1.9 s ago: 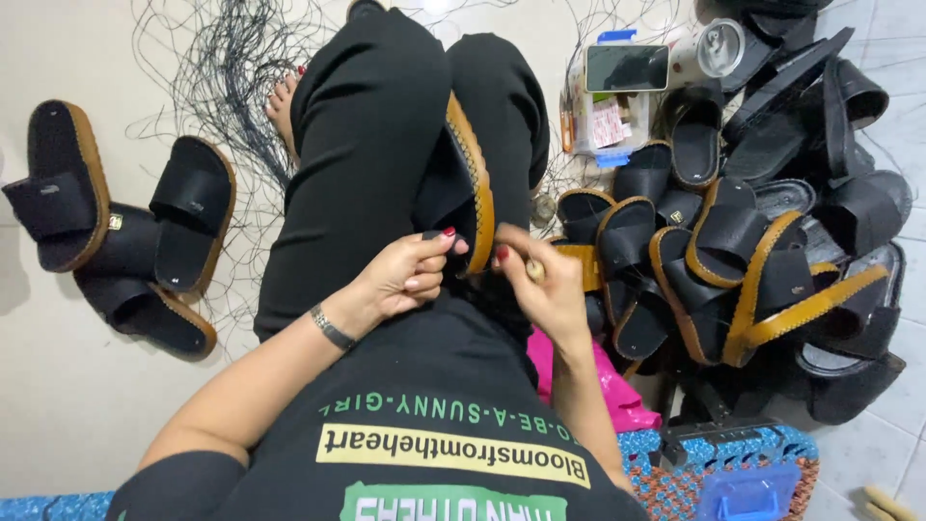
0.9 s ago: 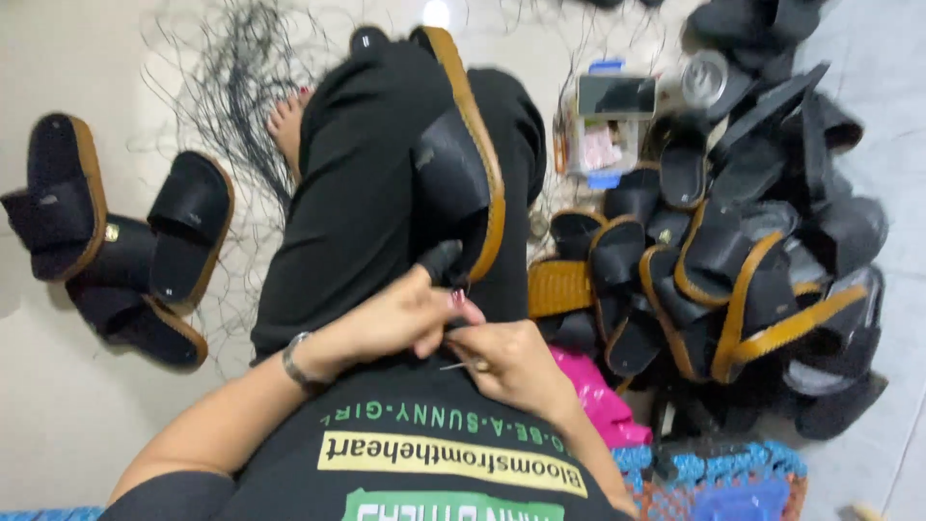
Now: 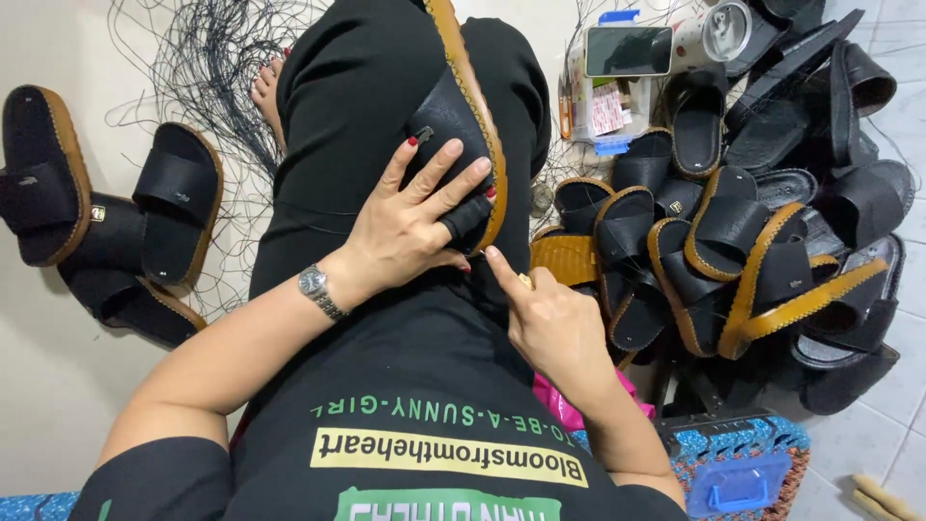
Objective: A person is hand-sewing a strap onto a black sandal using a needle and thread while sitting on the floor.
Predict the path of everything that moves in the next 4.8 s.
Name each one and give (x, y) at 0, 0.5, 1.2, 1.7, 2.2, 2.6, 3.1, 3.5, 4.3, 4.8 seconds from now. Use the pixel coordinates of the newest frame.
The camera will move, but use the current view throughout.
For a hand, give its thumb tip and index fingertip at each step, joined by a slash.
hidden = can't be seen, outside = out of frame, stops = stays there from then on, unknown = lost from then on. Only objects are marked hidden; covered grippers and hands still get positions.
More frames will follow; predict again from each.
wooden-handled sewing awl: (522, 279) (506, 265) (499, 269) (495, 275) (553, 306) (565, 277) (658, 293) (549, 290) (470, 361) (524, 275)
black sewing thread: hidden hidden (411, 237) (390, 235) (488, 278) (499, 272) (444, 247) (465, 270) (441, 257) (426, 249)
left hand: (472, 257)/(488, 197) (480, 252)/(485, 190) (412, 295)/(397, 287) (453, 274)/(458, 258) (462, 256)/(468, 232) (467, 248)/(465, 236) (315, 188)/(306, 170) (433, 288)/(411, 279) (466, 268)/(428, 263) (430, 267)/(396, 159)
right hand: (518, 293)/(489, 254) (497, 270)/(480, 246) (496, 283)/(493, 266) (496, 278)/(485, 259) (503, 301)/(508, 296) (528, 272)/(525, 273) (699, 302)/(702, 291) (525, 273)/(530, 245) (457, 351)/(438, 330) (516, 289)/(491, 250)

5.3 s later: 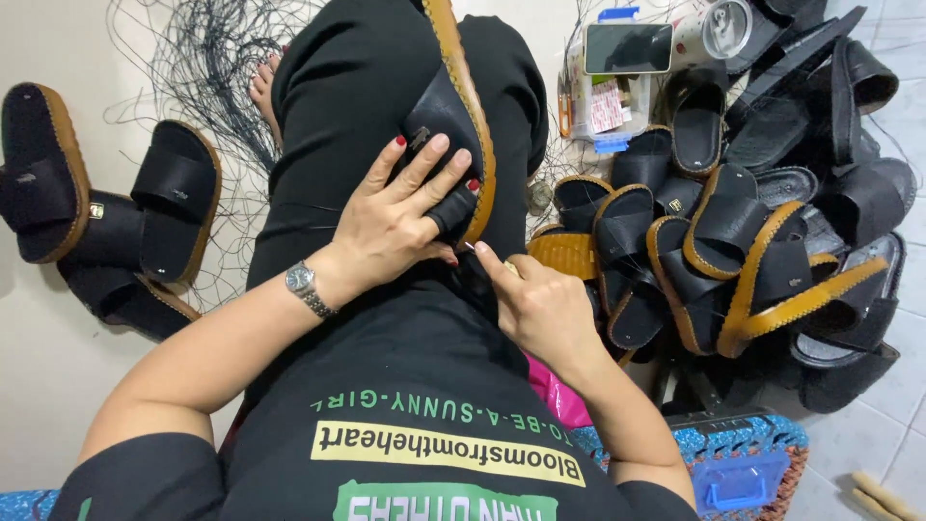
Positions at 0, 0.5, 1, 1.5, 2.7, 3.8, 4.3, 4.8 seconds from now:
wooden-handled sewing awl: (506, 268) (485, 268) (509, 284) (539, 300) (782, 312) (528, 352) (522, 277) (495, 264)
black sewing thread: (430, 253) (439, 258) (455, 262) (480, 276) (440, 250) (406, 239) hidden hidden
left hand: (465, 256)/(476, 188) (433, 279)/(423, 267) (444, 273)/(453, 254) (455, 256)/(456, 234) (251, 161)/(228, 155) (327, 187)/(313, 195) (457, 264)/(467, 187) (461, 256)/(469, 186)
right hand: (503, 283)/(479, 252) (483, 282)/(483, 262) (521, 310)/(489, 270) (492, 300)/(496, 299) (766, 274)/(780, 266) (504, 345)/(472, 326) (515, 289)/(484, 248) (486, 271)/(469, 248)

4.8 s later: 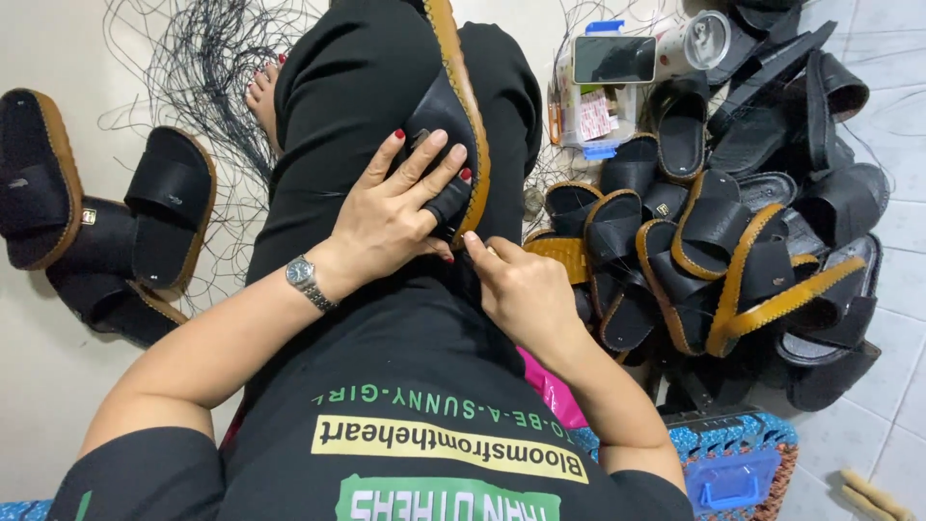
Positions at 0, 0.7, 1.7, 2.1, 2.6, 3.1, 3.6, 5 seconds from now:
wooden-handled sewing awl: (493, 256) (480, 261) (538, 292) (533, 282) (534, 285) (778, 295) (501, 279) (514, 273)
black sewing thread: hidden (399, 231) (475, 272) (483, 266) (472, 274) (436, 238) (458, 256) hidden
left hand: (459, 249)/(467, 179) (398, 305)/(399, 293) (452, 254)/(457, 233) (459, 250)/(456, 232) (439, 247)/(430, 261) (163, 103)/(142, 122) (438, 226)/(422, 242) (445, 287)/(454, 187)
right hand: (484, 263)/(468, 240) (481, 274)/(482, 262) (486, 294)/(496, 289) (496, 281)/(497, 282) (503, 287)/(492, 280) (769, 272)/(773, 264) (466, 261)/(464, 271) (510, 283)/(485, 248)

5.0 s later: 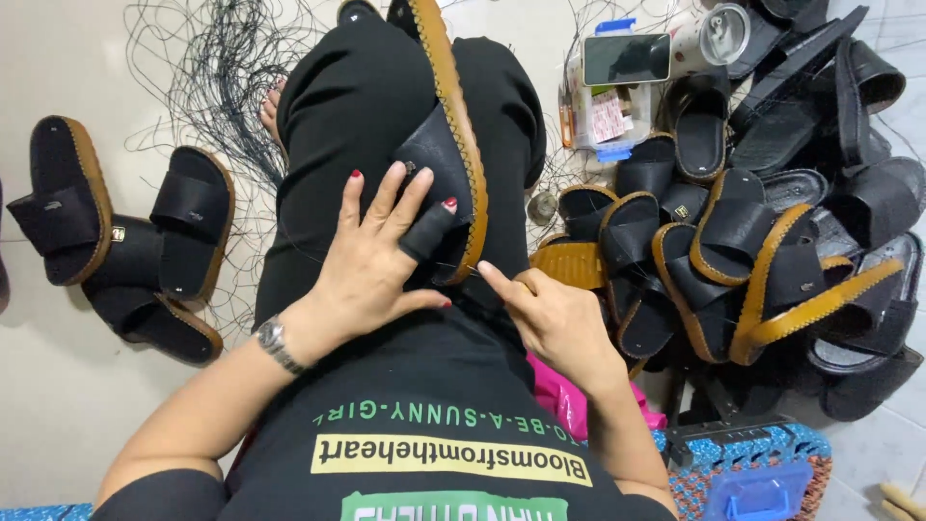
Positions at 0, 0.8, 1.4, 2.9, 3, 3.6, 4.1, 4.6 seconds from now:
wooden-handled sewing awl: (514, 289) (518, 281) (498, 266) (538, 312) (538, 308) (510, 305) (868, 350) (509, 295)
black sewing thread: hidden hidden hidden (475, 296) (472, 291) (449, 288) (438, 263) (462, 282)
left hand: (446, 302)/(451, 206) (457, 272)/(470, 202) (455, 272)/(465, 196) (452, 272)/(453, 251) (452, 271)/(452, 251) (438, 261)/(432, 275) (212, 188)/(184, 204) (448, 282)/(436, 286)
right hand: (510, 298)/(484, 265) (516, 296)/(484, 257) (494, 276)/(472, 258) (485, 317)/(495, 314) (485, 315)/(495, 312) (478, 301)/(462, 293) (864, 314)/(868, 313) (472, 284)/(472, 287)

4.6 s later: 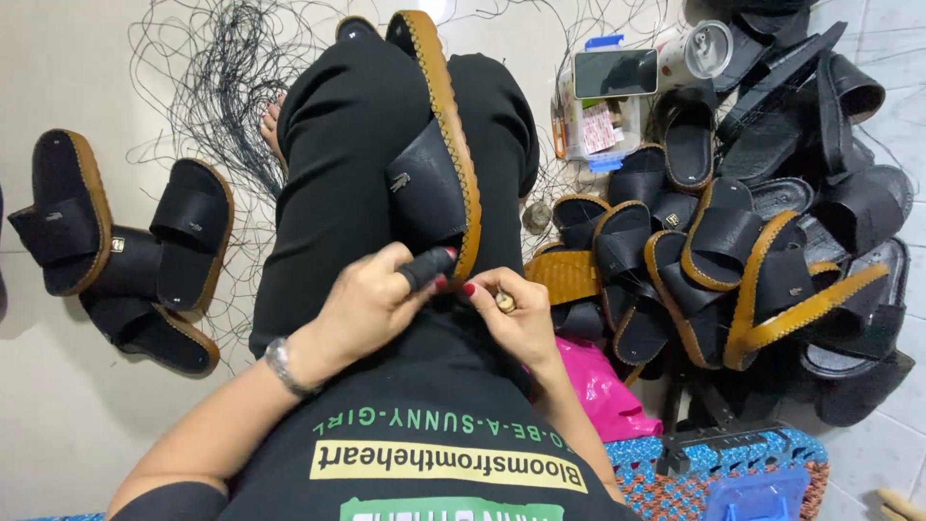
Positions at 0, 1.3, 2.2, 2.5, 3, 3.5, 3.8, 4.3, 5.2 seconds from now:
wooden-handled sewing awl: (503, 301) (508, 292) (503, 285) (500, 286) (487, 281) (470, 296) (468, 295) (508, 327) (498, 318)
black sewing thread: (457, 288) (394, 259) hidden hidden hidden (427, 282) (432, 284) (468, 308) (458, 303)
left hand: (444, 287)/(433, 291) (352, 274)/(325, 168) (448, 284)/(456, 212) (448, 283)/(459, 211) (447, 282)/(457, 210) (419, 313)/(393, 318) (422, 296)/(426, 282) (438, 300)/(443, 265) (442, 284)/(443, 264)
right hand: (468, 290)/(467, 293) (506, 303)/(477, 268) (497, 301)/(470, 267) (492, 296)/(467, 268) (481, 292)/(462, 270) (471, 310)/(467, 289) (471, 304)/(467, 290) (521, 360)/(495, 306) (459, 319)/(465, 319)

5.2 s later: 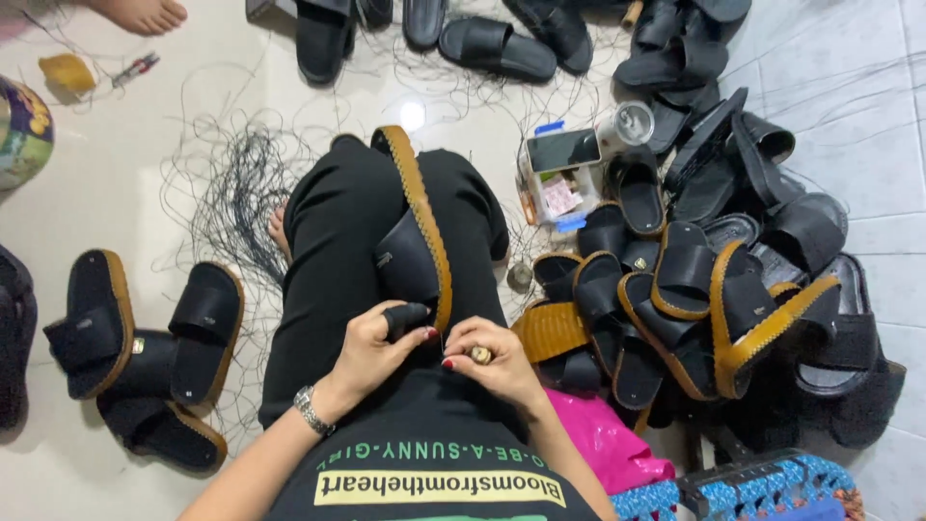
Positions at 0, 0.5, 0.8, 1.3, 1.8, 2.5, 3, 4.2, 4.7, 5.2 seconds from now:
wooden-handled sewing awl: (479, 353) (477, 357) (481, 352) (505, 339) (515, 353) (475, 346) (480, 375) (482, 343) (481, 339) (464, 327)
black sewing thread: (443, 344) (437, 346) (437, 341) (449, 344) (432, 341) (435, 337) (436, 343) (369, 319) hidden hidden
left hand: (427, 330)/(426, 312) (429, 329)/(427, 313) (427, 330)/(425, 312) (418, 327)/(417, 326) (376, 318)/(350, 338) (418, 348)/(420, 348) (422, 323)/(391, 343) (235, 281)/(203, 306) (427, 340)/(419, 274) (430, 335)/(422, 269)
right hand: (444, 358)/(449, 357) (440, 360)/(442, 357) (441, 359)/(445, 358) (476, 346)/(471, 344) (508, 328)/(506, 328) (446, 338)/(446, 335) (447, 351)/(446, 364) (478, 357)/(454, 328) (477, 344)/(444, 318) (460, 336)/(442, 320)

